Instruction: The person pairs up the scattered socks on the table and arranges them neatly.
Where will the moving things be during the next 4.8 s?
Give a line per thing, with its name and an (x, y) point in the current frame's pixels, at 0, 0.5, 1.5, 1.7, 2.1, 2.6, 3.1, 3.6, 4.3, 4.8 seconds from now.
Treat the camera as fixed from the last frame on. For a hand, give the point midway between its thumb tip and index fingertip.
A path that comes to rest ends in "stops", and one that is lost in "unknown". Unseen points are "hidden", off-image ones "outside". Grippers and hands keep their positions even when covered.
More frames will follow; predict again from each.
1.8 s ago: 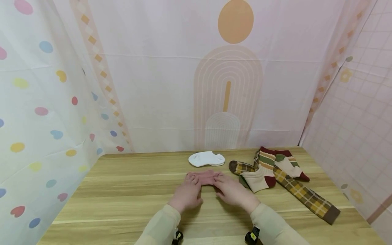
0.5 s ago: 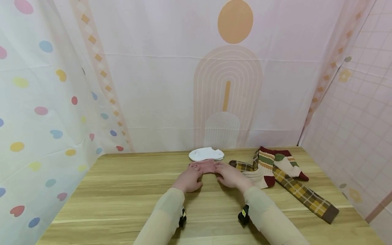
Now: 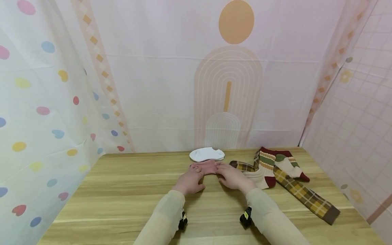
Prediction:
left hand: (195, 179) (196, 175) (186, 169) (187, 170) (191, 171) (199, 173) (207, 177) (214, 179) (219, 180) (215, 176)
right hand: (208, 174) (209, 172) (226, 173) (230, 173) (237, 174) (244, 173) (248, 171) (243, 173) (247, 173) (246, 169)

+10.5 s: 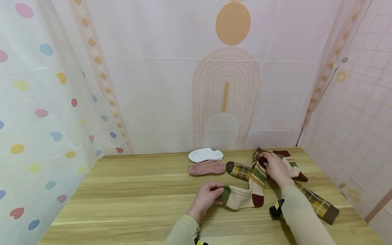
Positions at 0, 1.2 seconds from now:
beige striped sock with green toe: (254, 190) (242, 181)
left hand: (215, 187) (199, 175)
right hand: (254, 157) (264, 157)

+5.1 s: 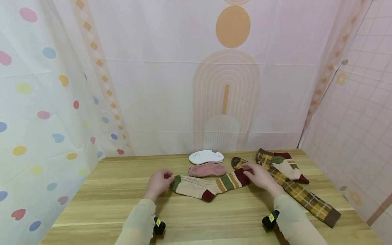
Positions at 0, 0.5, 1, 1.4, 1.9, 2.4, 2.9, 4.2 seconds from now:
left hand: (164, 175) (163, 174) (166, 175) (174, 177) (183, 181) (192, 184) (201, 188) (220, 195)
right hand: (233, 168) (240, 168) (249, 169) (255, 169) (269, 167) (274, 166) (280, 165) (285, 170)

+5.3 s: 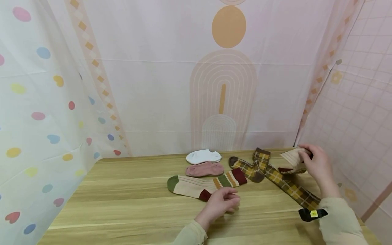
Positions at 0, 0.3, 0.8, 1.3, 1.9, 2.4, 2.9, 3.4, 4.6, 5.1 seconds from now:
beige striped sock with green toe: (295, 160) (284, 165) (270, 184) (266, 187) (266, 194) (271, 193) (271, 193) (271, 193) (274, 194) (276, 196)
left hand: (229, 194) (227, 192) (224, 190) (225, 190) (229, 183) (230, 179) (230, 179) (231, 180) (235, 176) (243, 183)
right hand: (289, 148) (276, 154) (253, 190) (251, 199) (258, 192) (271, 180) (281, 171) (280, 173) unknown

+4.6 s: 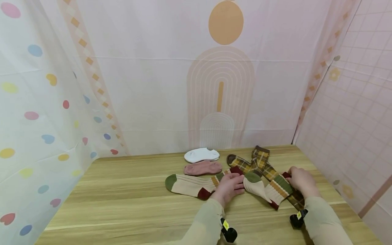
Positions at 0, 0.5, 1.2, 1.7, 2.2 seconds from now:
beige striped sock with green toe: (272, 193) (274, 194) (273, 192) (261, 183) (255, 188)
left hand: (233, 175) (241, 181) (239, 182) (232, 179) (219, 185)

